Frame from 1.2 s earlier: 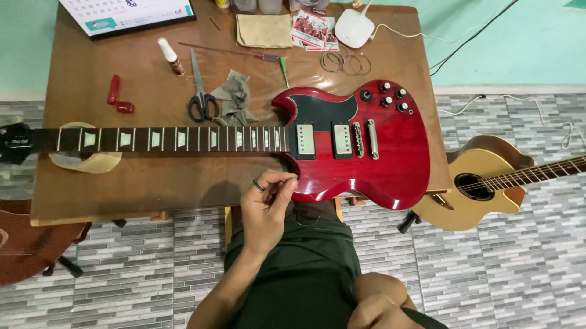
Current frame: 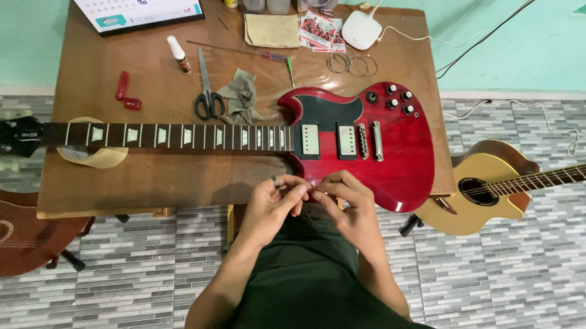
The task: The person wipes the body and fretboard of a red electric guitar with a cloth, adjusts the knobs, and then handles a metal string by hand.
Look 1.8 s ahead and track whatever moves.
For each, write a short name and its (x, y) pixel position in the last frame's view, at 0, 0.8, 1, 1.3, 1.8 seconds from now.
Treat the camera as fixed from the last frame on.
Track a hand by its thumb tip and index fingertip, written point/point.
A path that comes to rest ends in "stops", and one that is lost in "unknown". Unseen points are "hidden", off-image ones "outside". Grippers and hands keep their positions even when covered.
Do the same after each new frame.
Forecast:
thin metal guitar string: (312, 199) (316, 185) (319, 186) (315, 187) (324, 191)
left hand: (304, 186)/(309, 185) (313, 186)/(319, 178) (312, 188)/(319, 181) (303, 183)/(305, 171) (316, 194)/(319, 189)
right hand: (314, 194)/(314, 193) (320, 180)/(318, 175) (323, 179)/(325, 178) (320, 189)/(324, 185) (337, 183)/(335, 180)

